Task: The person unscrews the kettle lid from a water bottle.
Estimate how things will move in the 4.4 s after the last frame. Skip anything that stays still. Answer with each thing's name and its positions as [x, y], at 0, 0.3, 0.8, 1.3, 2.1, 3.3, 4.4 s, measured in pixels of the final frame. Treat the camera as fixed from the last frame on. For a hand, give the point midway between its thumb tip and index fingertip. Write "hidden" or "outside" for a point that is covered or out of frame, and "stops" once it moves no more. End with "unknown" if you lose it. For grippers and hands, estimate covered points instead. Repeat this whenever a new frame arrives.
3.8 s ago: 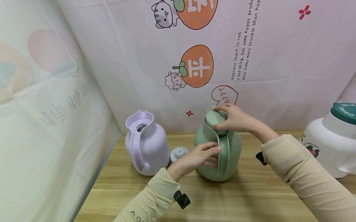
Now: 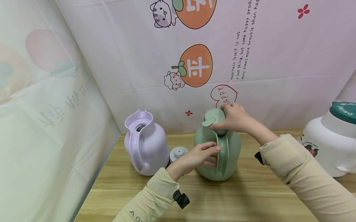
light green and grey screw lid: [216, 118] [216, 119] [217, 119] [216, 118] [216, 118] [217, 116] [239, 108]
right hand: [219, 118] [219, 119] [221, 112] [217, 115] [217, 116] [217, 110] [247, 101]

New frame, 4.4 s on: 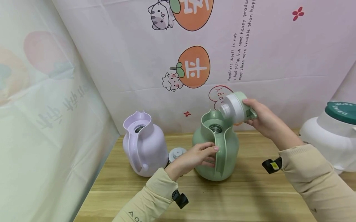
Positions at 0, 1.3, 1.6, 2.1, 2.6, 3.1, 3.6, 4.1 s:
light green and grey screw lid: [236, 108] [259, 137] [257, 145] [254, 152] [251, 156] [250, 157] [248, 159] [245, 157]
left hand: [223, 151] [223, 149] [223, 148] [223, 147] [224, 148] [224, 148] [224, 145] [222, 142]
right hand: [244, 101] [270, 132] [268, 140] [265, 147] [262, 150] [261, 154] [260, 155] [254, 151]

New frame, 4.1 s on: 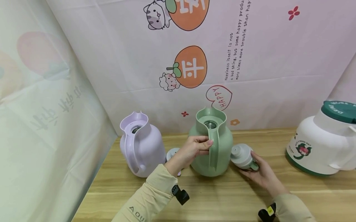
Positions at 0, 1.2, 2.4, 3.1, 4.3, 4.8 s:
light green thermos jug: [211, 146] [206, 138] [203, 134] stops
light green and grey screw lid: [243, 157] [233, 144] [229, 142] [229, 143] [235, 148] [235, 148]
left hand: [219, 142] [211, 135] [208, 131] [207, 130] stops
right hand: [252, 151] [247, 145] [242, 142] [240, 146] [251, 151] unknown

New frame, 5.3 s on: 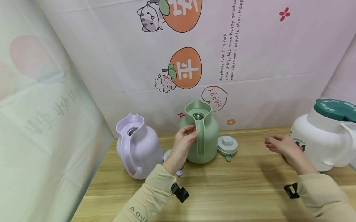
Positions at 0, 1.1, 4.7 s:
white jug with dark green lid: [320, 136] hidden [267, 153]
left hand: [201, 128] [251, 125] [284, 126]

